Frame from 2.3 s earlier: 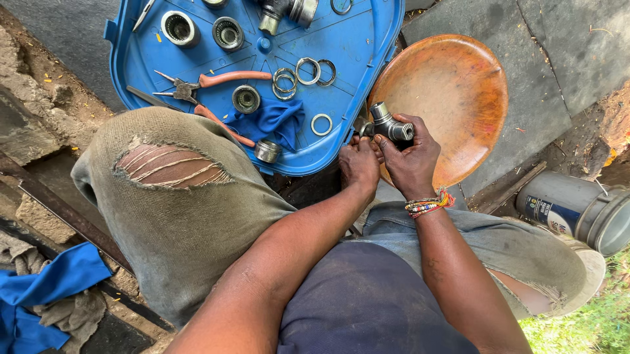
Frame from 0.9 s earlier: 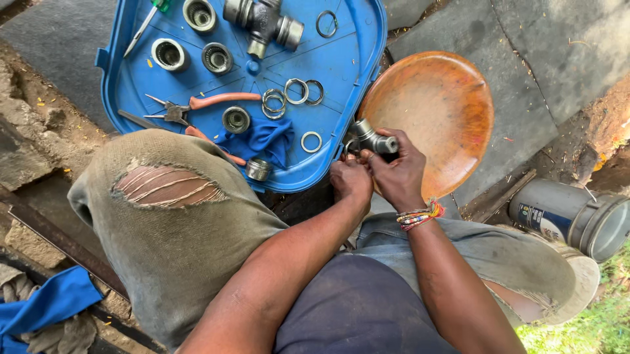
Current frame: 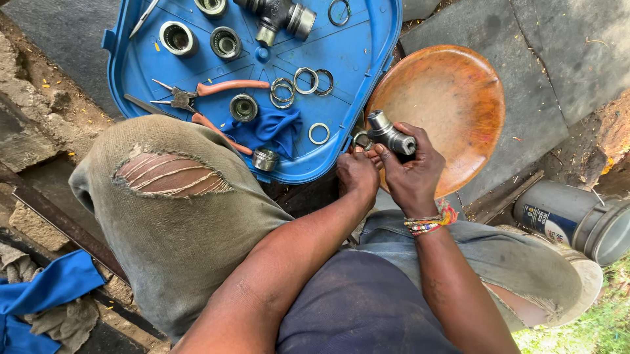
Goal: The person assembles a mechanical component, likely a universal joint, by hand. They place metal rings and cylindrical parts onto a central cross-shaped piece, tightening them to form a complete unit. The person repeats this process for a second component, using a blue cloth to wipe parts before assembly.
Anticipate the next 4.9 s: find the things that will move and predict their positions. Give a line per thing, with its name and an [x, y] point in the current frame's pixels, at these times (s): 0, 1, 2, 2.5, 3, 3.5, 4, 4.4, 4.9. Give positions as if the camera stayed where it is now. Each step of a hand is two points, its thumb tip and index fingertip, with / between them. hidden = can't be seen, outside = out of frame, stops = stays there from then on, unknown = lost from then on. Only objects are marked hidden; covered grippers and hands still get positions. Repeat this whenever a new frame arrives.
steel universal joint cross: [389, 136] [379, 137] [378, 139] [378, 140] [398, 142] [392, 135] [400, 130] [374, 140] [374, 138]
left hand: [361, 147]/[371, 156] [360, 146]/[367, 150] [359, 150]/[359, 161] [355, 149]/[352, 157] [357, 150]/[361, 154] stops
right hand: [381, 148]/[395, 128] [373, 150]/[384, 130] [373, 151]/[386, 129] [375, 151]/[386, 132] [393, 142]/[409, 134] [387, 137]/[402, 125] [393, 136]/[409, 121] [372, 151]/[384, 131] [370, 149]/[381, 131]

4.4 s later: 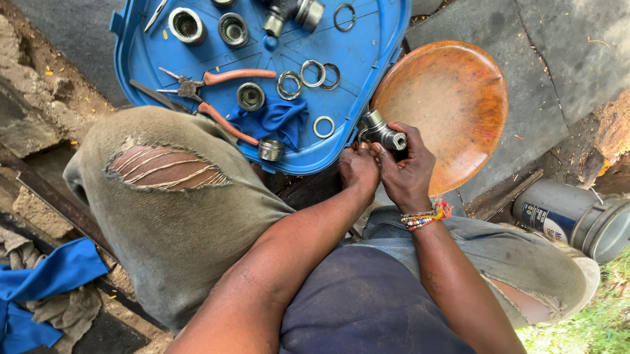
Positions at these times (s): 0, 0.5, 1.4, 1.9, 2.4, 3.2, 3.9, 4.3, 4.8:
steel universal joint cross: [380, 133] [380, 131] [390, 131] [390, 128] [380, 131] [379, 131] [402, 129] [397, 129] [393, 129]
right hand: [377, 144]/[390, 124] [375, 142]/[387, 124] [385, 143]/[399, 123] [384, 141]/[397, 121] [374, 143]/[387, 124] [375, 144]/[386, 125] [397, 143]/[415, 124] [396, 136]/[409, 122] [391, 135]/[405, 121]

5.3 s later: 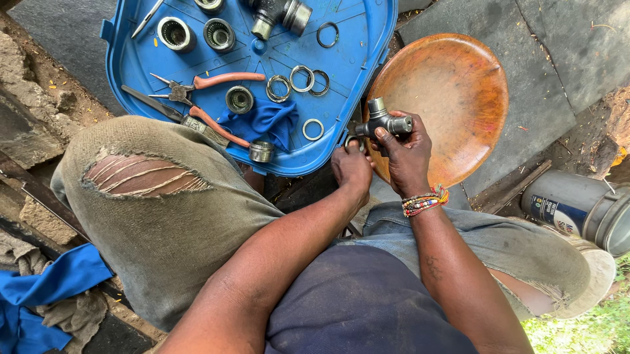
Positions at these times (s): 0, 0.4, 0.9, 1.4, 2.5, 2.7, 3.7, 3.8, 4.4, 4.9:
steel universal joint cross: [381, 122] [389, 119] [370, 126] [369, 125] [364, 128] [372, 125] [379, 126] [381, 124] [359, 130] [381, 122]
right hand: [377, 131]/[390, 115] [385, 127]/[399, 111] [367, 140]/[378, 118] [367, 137]/[379, 116] [362, 139]/[372, 119] [370, 138]/[383, 117] [378, 135]/[392, 117] [374, 135]/[389, 116] [357, 141]/[367, 119] [375, 127]/[389, 111]

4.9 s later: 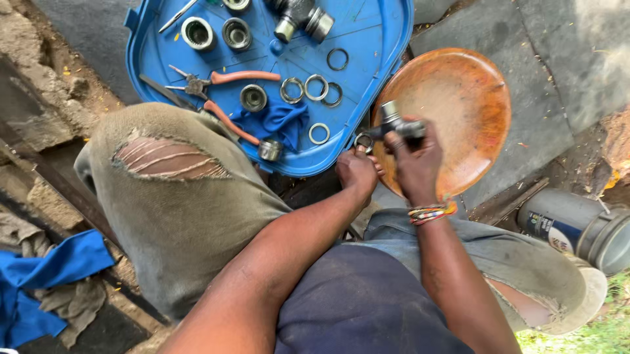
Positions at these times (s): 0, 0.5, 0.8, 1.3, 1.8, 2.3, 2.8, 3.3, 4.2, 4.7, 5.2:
steel universal joint cross: [395, 128] [418, 126] [401, 122] [366, 118] [351, 119] [372, 133] stops
metal seal ring: [364, 143] [379, 130] [363, 66] [250, 46] [218, 28] [260, 81] [281, 106] [325, 112] [340, 112] [340, 116] [345, 138]
steel bearing cup: [253, 97] [253, 97] [253, 97] [253, 97] [253, 97] [282, 117] [303, 114] [330, 111] [357, 120] [352, 126] [360, 146]
left hand: [363, 147]/[369, 152] [378, 132]/[380, 140] [354, 82]/[360, 86] [241, 43]/[245, 54] [223, 29]/[211, 22] [280, 102]/[245, 47] [298, 128]/[265, 55] [337, 139]/[328, 82] [343, 132]/[342, 93] [336, 134]/[346, 93] [351, 164]/[356, 113]
right hand: [389, 134]/[403, 119] [414, 120]/[426, 119] [383, 111]/[399, 101] [360, 111]/[386, 88] [361, 100]/[378, 76] [283, 131]/[277, 96] [287, 126]/[281, 96] [321, 129]/[331, 90] [334, 135]/[350, 94] [336, 148]/[364, 109] [355, 149]/[368, 113]

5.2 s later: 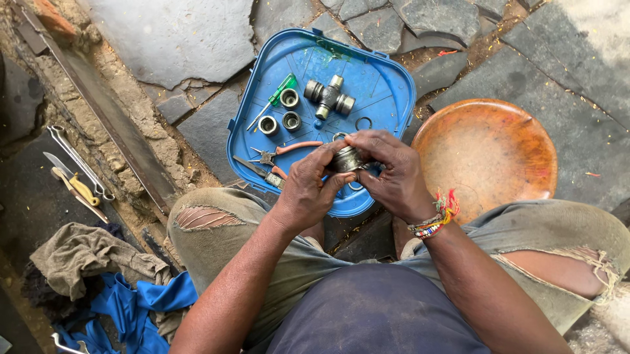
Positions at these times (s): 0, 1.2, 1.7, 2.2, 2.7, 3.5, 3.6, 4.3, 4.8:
metal seal ring: [344, 159] [342, 163] [330, 190] [348, 162] [347, 178] [366, 193] [370, 197] hidden hidden
steel bearing cup: [348, 159] [337, 171] [325, 199] [342, 168] [343, 180] [360, 194] [364, 198] [372, 198] [314, 152]
left hand: [354, 178]/[349, 142] [335, 185]/[329, 155] [277, 156]/[311, 182] [355, 174]/[344, 147] [332, 163]/[351, 159] [373, 185]/[380, 184] [381, 188]/[387, 188] [397, 197]/[398, 190] [308, 131]/[314, 139]
right hand: [355, 167]/[349, 137] [341, 186]/[352, 155] [344, 211]/[342, 176] [348, 179]/[363, 158] [351, 211]/[358, 168] [375, 219]/[378, 180] [379, 221]/[383, 184] [390, 226]/[393, 207] [414, 143]/[415, 118]

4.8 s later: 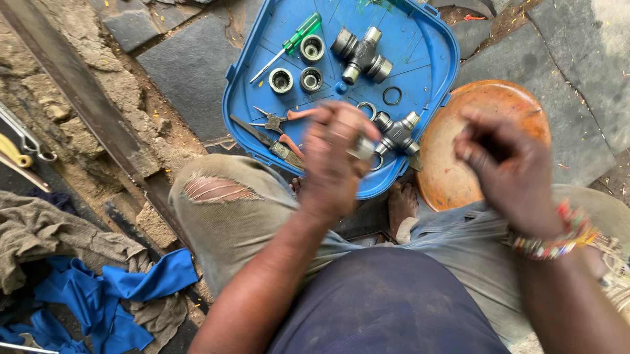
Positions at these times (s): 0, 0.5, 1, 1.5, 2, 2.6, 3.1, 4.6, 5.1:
steel universal joint cross: [398, 135] [398, 135] [398, 135] [400, 142] [428, 127] [406, 157] [399, 159] [279, 117] [226, 92]
metal seal ring: hidden [335, 117] [344, 118] [365, 132] [364, 134] hidden hidden hidden hidden
steel bearing cup: [361, 148] [334, 118] [343, 119] [365, 133] [363, 135] [373, 154] hidden hidden [234, 129]
left hand: [351, 117]/[353, 126] [324, 92]/[328, 99] [336, 95]/[340, 102] [362, 106]/[371, 113] [365, 109]/[366, 116] [378, 131]/[377, 142] [377, 139]/[371, 152] [266, 114]/[269, 100] [215, 99]/[232, 89]
right hand: [460, 147]/[465, 118] [430, 86]/[430, 65] [420, 112]/[423, 86] [398, 161]/[397, 126] [432, 145]/[404, 127] [398, 178]/[389, 167] [389, 176]/[394, 165] [344, 111]/[339, 87] [307, 96]/[304, 64]

